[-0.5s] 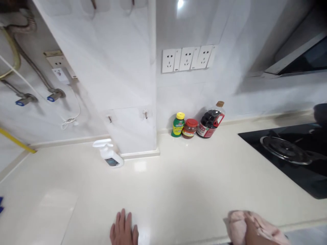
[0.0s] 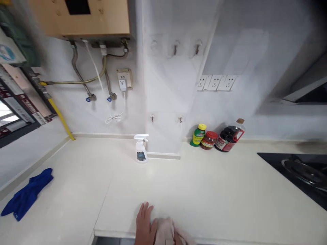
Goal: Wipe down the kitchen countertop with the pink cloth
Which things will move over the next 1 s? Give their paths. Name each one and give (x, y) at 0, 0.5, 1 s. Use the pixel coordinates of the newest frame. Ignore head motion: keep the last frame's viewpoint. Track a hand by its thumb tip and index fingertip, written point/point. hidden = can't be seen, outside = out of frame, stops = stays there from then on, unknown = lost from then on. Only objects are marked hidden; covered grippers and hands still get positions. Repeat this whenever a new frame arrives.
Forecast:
pink cloth: (230, 222) (191, 204) (151, 190)
left hand: (151, 221)/(150, 208) (121, 219)/(123, 210) (126, 223)/(123, 207)

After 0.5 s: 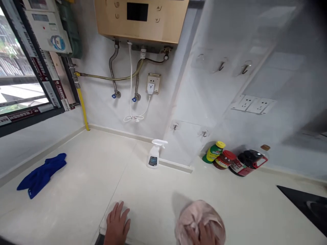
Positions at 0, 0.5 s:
pink cloth: (200, 223) (159, 197)
left hand: (126, 220)/(129, 211) (132, 226)/(131, 208)
right hand: (188, 224)/(193, 215) (151, 189)/(154, 180)

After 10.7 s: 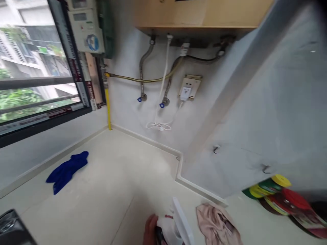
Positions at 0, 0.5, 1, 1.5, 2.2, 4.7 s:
pink cloth: (217, 226) (217, 226) (217, 226) (217, 226) (217, 226) (187, 240)
white spray bottle: hidden hidden (209, 210) (204, 186) (208, 190) (210, 190)

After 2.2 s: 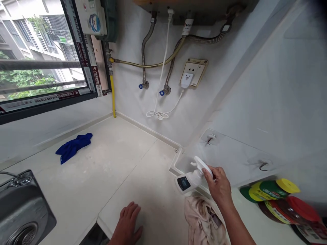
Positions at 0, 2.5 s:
pink cloth: (204, 222) (163, 217)
left hand: (135, 225)/(141, 209) (156, 204)/(162, 203)
right hand: (204, 169)/(202, 166) (168, 219)/(161, 207)

